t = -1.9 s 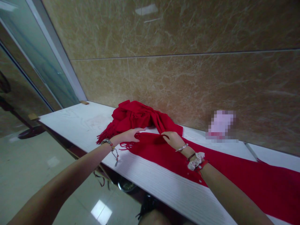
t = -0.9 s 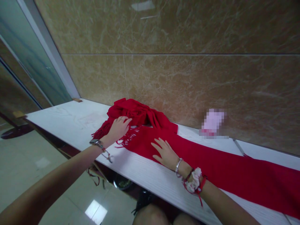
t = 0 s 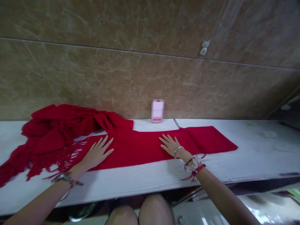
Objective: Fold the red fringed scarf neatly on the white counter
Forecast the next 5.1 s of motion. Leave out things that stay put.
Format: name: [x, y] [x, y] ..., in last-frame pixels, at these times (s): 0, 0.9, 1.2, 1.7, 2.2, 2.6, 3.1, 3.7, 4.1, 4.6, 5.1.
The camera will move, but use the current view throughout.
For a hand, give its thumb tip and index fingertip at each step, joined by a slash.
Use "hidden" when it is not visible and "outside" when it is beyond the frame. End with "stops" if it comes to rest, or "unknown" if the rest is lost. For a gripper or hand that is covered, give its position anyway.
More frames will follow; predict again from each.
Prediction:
red fringed scarf: [148, 148] [154, 143] [153, 142] [158, 143] [161, 143] [166, 140] [182, 133] [197, 140] [185, 140] [172, 138] [161, 138]
left hand: [111, 150]/[112, 139] [146, 134]/[145, 134] [147, 133]/[147, 133] [151, 131]/[150, 131] [156, 130]/[155, 129] [159, 130]/[158, 129] [167, 123]/[166, 121] [217, 127]/[215, 115] [198, 141]/[198, 134] [161, 144]/[164, 135] [154, 148]/[161, 137]
right hand: [162, 145]/[159, 138] [159, 157]/[153, 156] [155, 153]/[155, 154] [160, 153]/[159, 153] [163, 152]/[161, 151] [164, 151]/[161, 148] [176, 146]/[173, 144] [241, 138]/[233, 137] [223, 149]/[212, 140] [192, 144]/[184, 137] [191, 142]/[181, 138]

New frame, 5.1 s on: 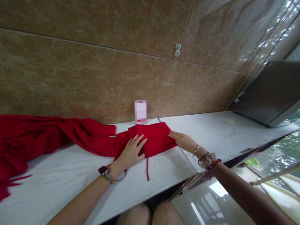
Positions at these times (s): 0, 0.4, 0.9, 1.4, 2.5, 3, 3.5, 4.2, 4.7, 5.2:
red fringed scarf: [146, 141] [146, 141] [145, 141] [145, 141] [144, 141] [143, 141] [145, 141] [145, 141] [156, 139] [156, 141]
left hand: [141, 152]/[146, 139] [134, 147]/[142, 136] [135, 151]/[146, 146] [131, 152]/[144, 147] [131, 156]/[145, 145] [132, 156]/[146, 146] [131, 155]/[145, 148] [133, 156]/[147, 146] [143, 156]/[141, 146] [137, 157]/[137, 150]
right hand: [175, 139]/[166, 136] [171, 141]/[162, 139] [173, 145]/[165, 143] [176, 145]/[165, 142] [148, 127]/[147, 127] [148, 125]/[147, 126] [151, 134]/[147, 129] [150, 138]/[146, 132] [171, 133]/[166, 129] [157, 133]/[155, 127]

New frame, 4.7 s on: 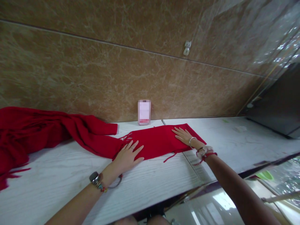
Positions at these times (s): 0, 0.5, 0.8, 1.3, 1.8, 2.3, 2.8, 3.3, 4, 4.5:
red fringed scarf: [158, 141] [159, 144] [159, 143] [152, 149] stops
left hand: [143, 158]/[142, 147] [137, 159]/[137, 151] [138, 157]/[136, 152] [123, 143]/[121, 137] [110, 141]/[109, 133] [125, 150]/[126, 142] [136, 154]/[136, 143] [136, 155]/[136, 143] [137, 160]/[136, 147] [135, 160]/[135, 146]
right hand: [175, 136]/[170, 131] [159, 135]/[158, 128] [160, 134]/[159, 128] [166, 136]/[164, 130] [159, 141]/[158, 133] [158, 141]/[157, 133] [160, 138]/[158, 132] [163, 134]/[161, 128] [157, 148]/[151, 138] [164, 167]/[150, 153]

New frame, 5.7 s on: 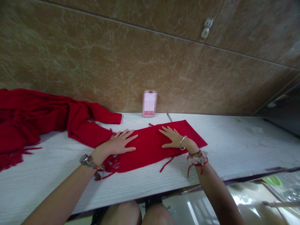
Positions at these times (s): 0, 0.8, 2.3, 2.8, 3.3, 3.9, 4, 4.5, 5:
red fringed scarf: [154, 144] [152, 142] [155, 138] [154, 142] [155, 142] [161, 141] [161, 142] [161, 141] [157, 142]
right hand: [161, 148]/[157, 131] [170, 158]/[164, 151] [180, 142]/[176, 142] [183, 147]/[178, 148] [182, 149]/[176, 148] [182, 149]/[176, 148] [182, 148]/[176, 148] [181, 151]/[177, 151] [173, 138]/[169, 131]

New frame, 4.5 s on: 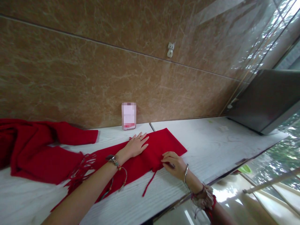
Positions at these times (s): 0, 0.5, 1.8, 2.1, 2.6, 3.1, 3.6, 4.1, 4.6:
red fringed scarf: [142, 156] [138, 157] [138, 157] [138, 157] [138, 157] [138, 157] [136, 154] [136, 150] [135, 151]
left hand: [147, 145]/[148, 139] [150, 152]/[145, 138] [150, 153]/[145, 138] unknown
right hand: [163, 163]/[160, 164] [156, 149]/[151, 142] [158, 138]/[155, 134] [161, 137]/[159, 130] [162, 141]/[161, 135] [162, 141]/[160, 136] [143, 173]/[131, 169] [140, 160]/[138, 158] [141, 161]/[142, 160]

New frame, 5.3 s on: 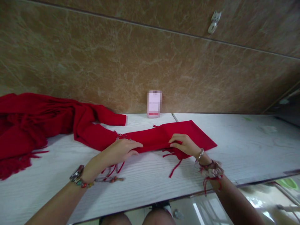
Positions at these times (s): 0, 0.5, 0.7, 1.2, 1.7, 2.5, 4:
red fringed scarf: [161, 137] [161, 145] stops
left hand: [138, 152]/[143, 148] [132, 167]/[140, 171] [144, 174]/[150, 170] [150, 161]/[152, 158] [150, 150]/[151, 141] [146, 157]/[154, 159] [141, 152]/[148, 151]
right hand: [169, 144]/[168, 146] [170, 159]/[168, 161] [170, 159]/[168, 163] [170, 160]/[168, 163] stops

